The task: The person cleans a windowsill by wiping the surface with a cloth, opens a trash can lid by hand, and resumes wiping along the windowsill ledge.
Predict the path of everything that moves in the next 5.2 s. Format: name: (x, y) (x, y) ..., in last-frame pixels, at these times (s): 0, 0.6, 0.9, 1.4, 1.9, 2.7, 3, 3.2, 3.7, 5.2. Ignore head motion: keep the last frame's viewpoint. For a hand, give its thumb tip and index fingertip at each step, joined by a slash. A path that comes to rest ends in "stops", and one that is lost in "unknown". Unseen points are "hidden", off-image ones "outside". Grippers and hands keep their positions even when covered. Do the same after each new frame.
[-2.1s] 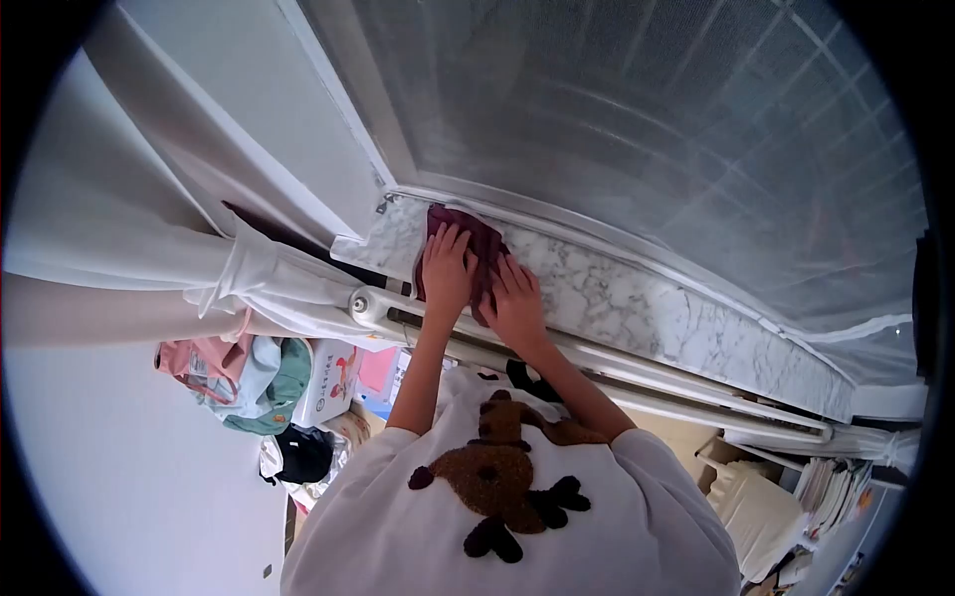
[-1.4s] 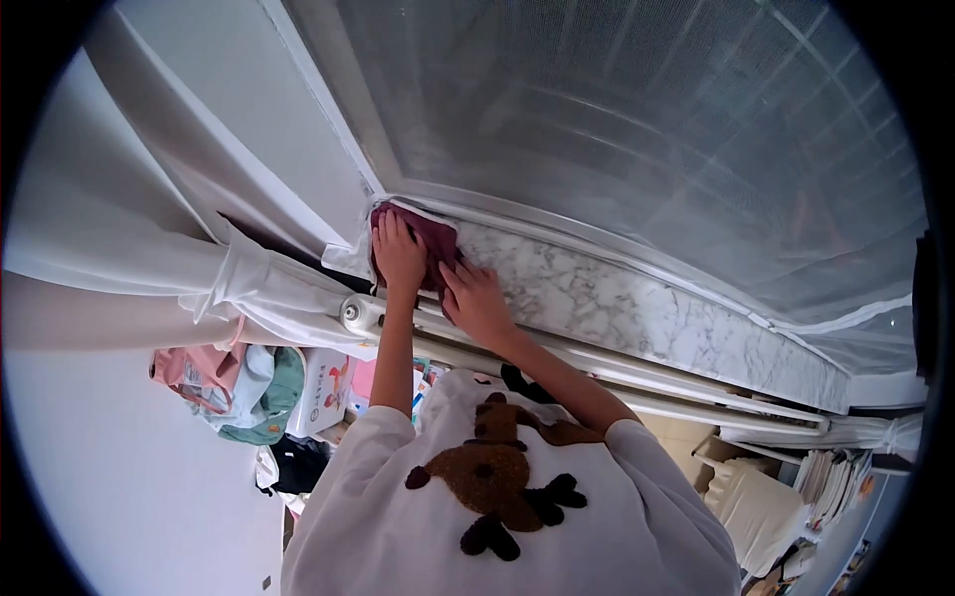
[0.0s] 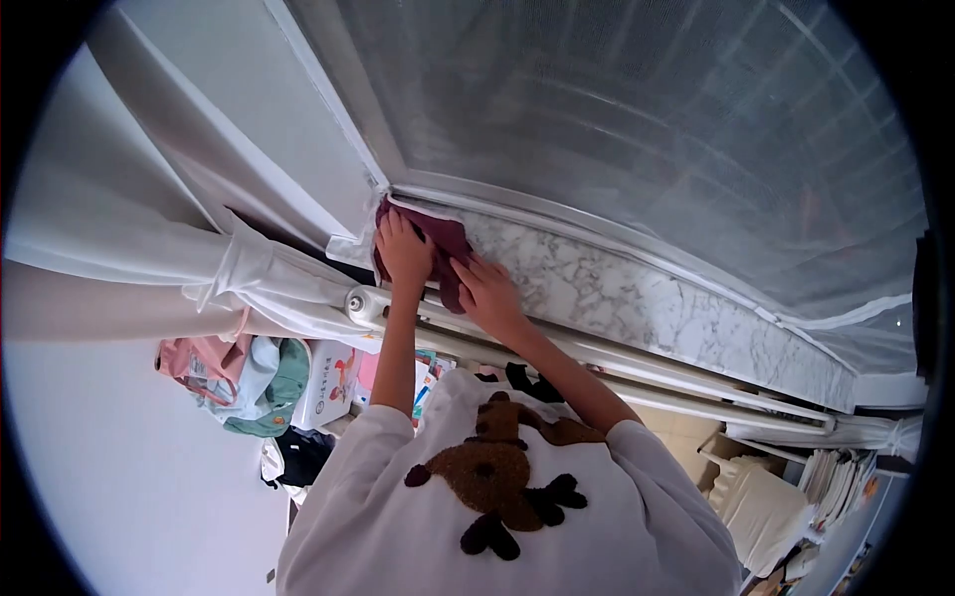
maroon cleaning cloth: (433, 247) (448, 253) (446, 250) (445, 261) (464, 270) (504, 281) (499, 278) (494, 274) (497, 269) (482, 260)
left hand: (424, 231)/(400, 214) (427, 226)/(396, 202) (424, 231)/(416, 216) (463, 257)/(473, 242) (496, 268)/(499, 240) (485, 254)/(471, 225) (486, 255)/(474, 225) (483, 247)/(470, 217) (484, 245)/(465, 217) (454, 231)/(426, 207)
right hand: (463, 287)/(455, 260) (477, 297)/(469, 269) (475, 293)/(464, 268) (481, 303)/(472, 278) (515, 306)/(507, 281) (563, 297)/(557, 279) (560, 298)/(553, 282) (552, 301)/(543, 284) (520, 282)/(519, 248) (461, 250)/(456, 222)

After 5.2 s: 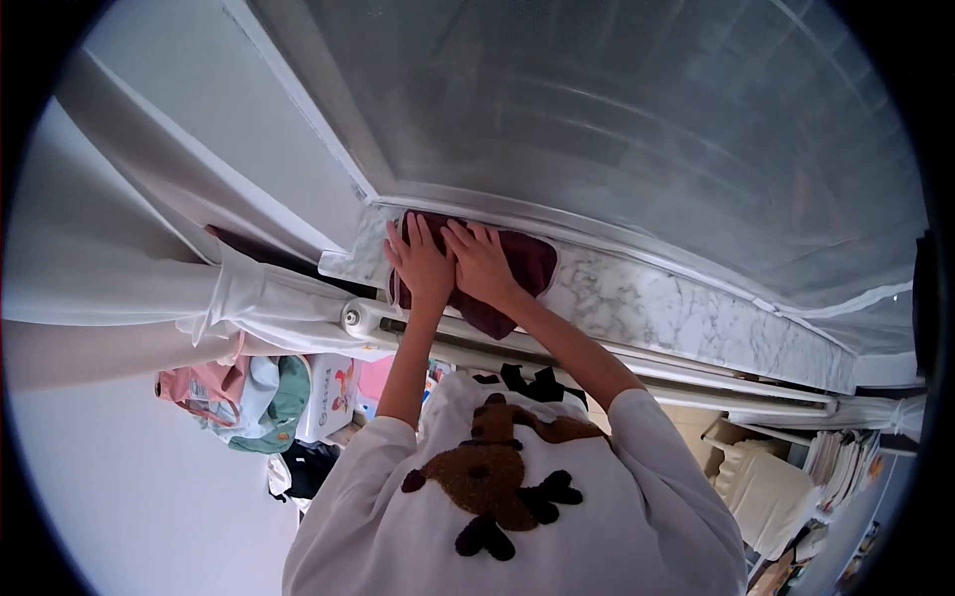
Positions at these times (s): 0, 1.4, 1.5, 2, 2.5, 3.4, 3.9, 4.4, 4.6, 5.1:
maroon cleaning cloth: (477, 268) (446, 265) (447, 266) (451, 265) (441, 259) (476, 279) (463, 269) (443, 264) (450, 269) (485, 279)
left hand: (448, 239)/(417, 217) (411, 242)/(380, 225) (420, 246)/(391, 222) (426, 240)/(402, 214) (408, 229)/(379, 213) (456, 258)/(426, 231) (434, 235)/(401, 215) (411, 230)/(378, 218) (422, 241)/(385, 228) (470, 251)/(440, 225)
right hand: (456, 259)/(448, 231) (423, 265)/(411, 235) (427, 271)/(416, 240) (431, 260)/(421, 228) (417, 248)/(407, 224) (468, 284)/(457, 251) (444, 254)/(432, 230) (427, 255)/(414, 230) (435, 267)/(422, 242) (481, 282)/(473, 250)

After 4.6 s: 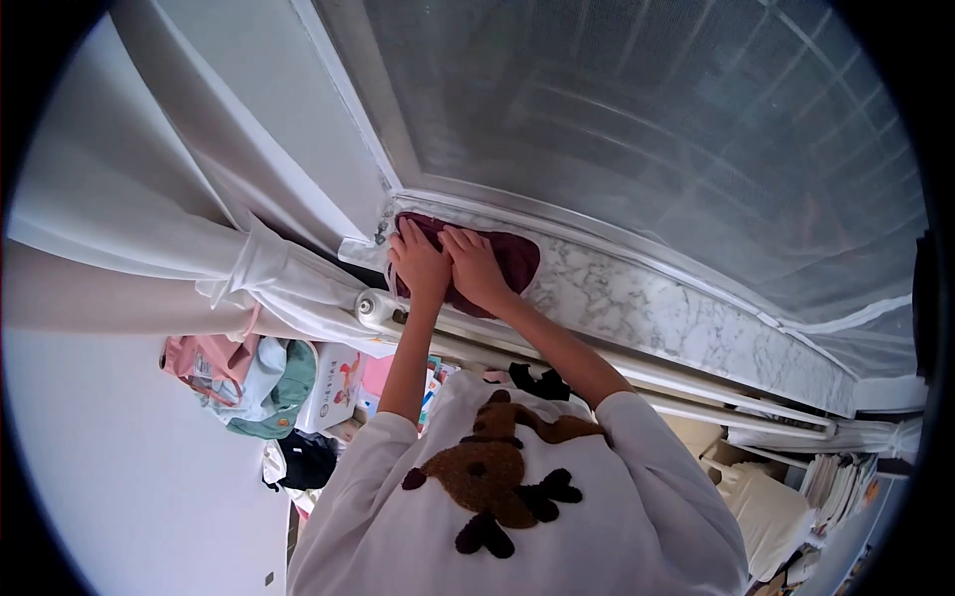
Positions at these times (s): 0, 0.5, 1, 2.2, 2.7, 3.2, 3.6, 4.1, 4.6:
maroon cleaning cloth: (467, 264) (500, 275) (500, 271) (544, 297) (552, 301) stops
left hand: (442, 235)/(407, 220) (488, 248)/(460, 221) (481, 241)/(456, 216) (515, 255)/(511, 247) (528, 267)/(523, 254) (465, 236)/(465, 229) (485, 272)/(481, 262) (465, 250)/(463, 244) (472, 246)/(469, 242)
right hand: (453, 261)/(442, 235) (497, 278)/(491, 246) (487, 265)/(483, 237) (541, 311)/(535, 285) stops

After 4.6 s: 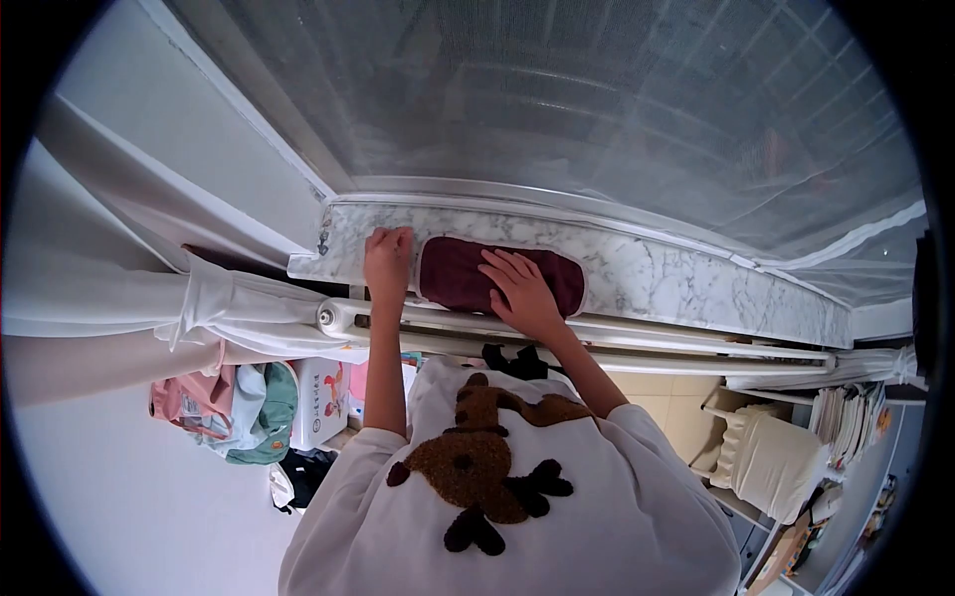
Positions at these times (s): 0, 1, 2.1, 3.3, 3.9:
maroon cleaning cloth: (502, 280) (509, 286) (501, 247) (343, 224) (335, 250)
small gray debris clump: (322, 241) (322, 241) (322, 241) (322, 241) (322, 261)
left hand: (412, 239)/(408, 235) (377, 255)/(374, 249) (385, 304)/(401, 306) (314, 306)/(310, 288) (312, 300)/(304, 280)

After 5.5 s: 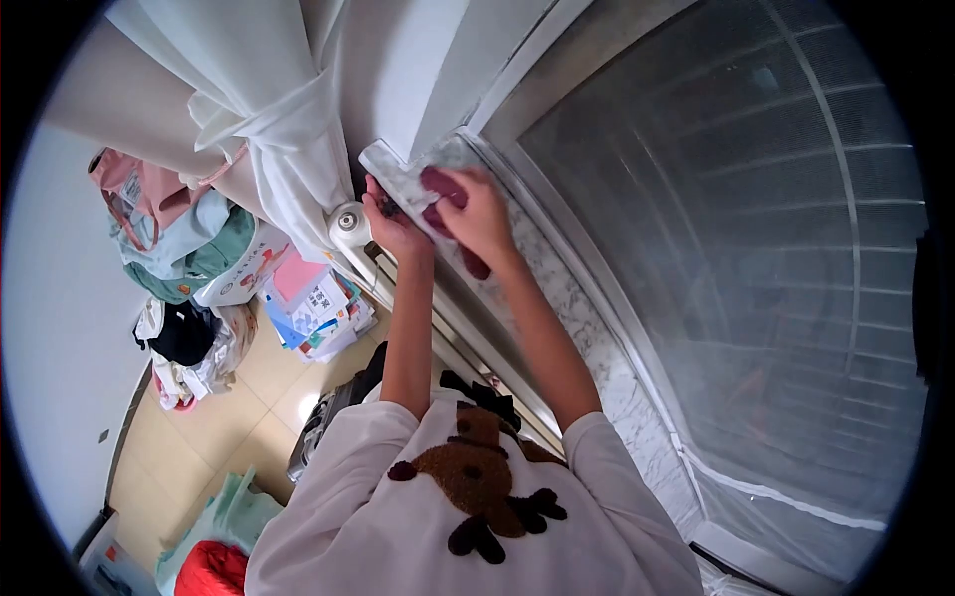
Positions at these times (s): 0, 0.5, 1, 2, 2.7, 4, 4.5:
maroon cleaning cloth: (451, 209) (452, 174) (421, 211) (420, 191) (406, 215) (517, 554) (503, 588)
small gray debris clump: (389, 207) (391, 207) (384, 209) hidden hidden (538, 513) (530, 567)
left hand: (363, 196)/(372, 172) (365, 199)/(371, 173) (370, 201)/(386, 175) (363, 200)/(371, 172) (354, 202)/(370, 182) (556, 512)/(551, 521) (541, 570)/(534, 578)
right hand: (439, 199)/(438, 170) (439, 169)/(448, 146) (408, 215)/(407, 187) (411, 204)/(414, 175) (395, 218)/(399, 189) (533, 556)/(537, 534) outside/(515, 583)

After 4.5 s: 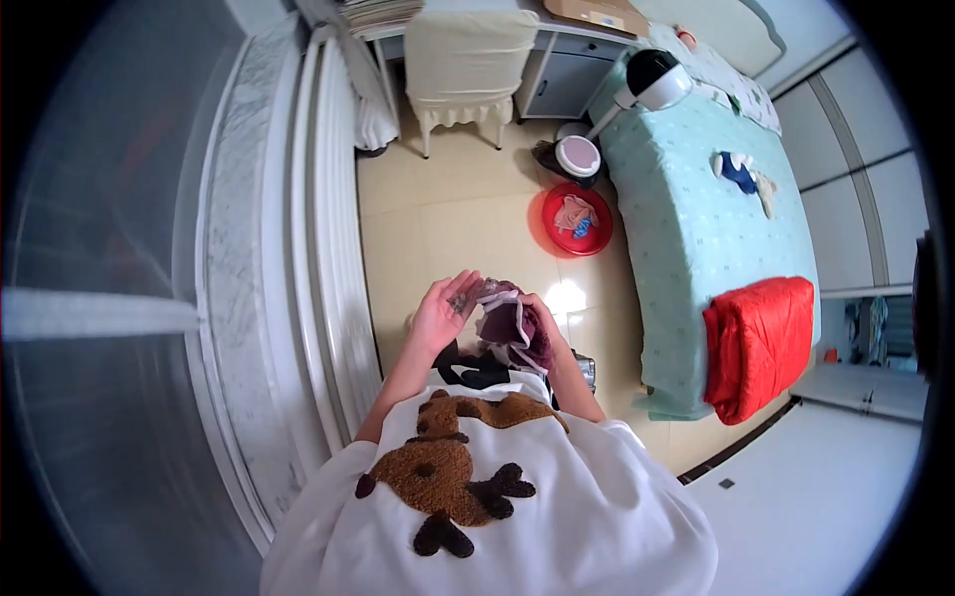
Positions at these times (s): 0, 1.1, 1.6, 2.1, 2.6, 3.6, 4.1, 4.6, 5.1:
maroon cleaning cloth: (509, 325) (612, 152) (607, 166) (595, 184) (587, 188) (581, 189) (584, 132) (577, 180) (580, 187)
round pink trash can lid: (577, 153) (577, 153) (577, 153) (577, 153) (577, 153) (564, 149) (575, 115) (572, 151) (570, 157)
small gray debris clump: (457, 302) hidden (572, 149) (553, 168) (564, 171) (565, 165) hidden hidden hidden
left hand: (448, 280)/(468, 271) (589, 128)/(592, 128) (577, 143)/(575, 145) (556, 163)/(556, 163) (567, 166)/(565, 167) (567, 158)/(565, 162) (560, 162)/(553, 160) (550, 164)/(548, 168) (545, 172)/(546, 176)
right hand: (520, 296)/(493, 298) (620, 139)/(604, 139) (611, 151)/(603, 159) (592, 172)/(590, 178) (592, 176)/(587, 180) (584, 176)/(581, 183) (580, 131)/(585, 114) (572, 170)/(574, 163) (571, 176)/(571, 177)

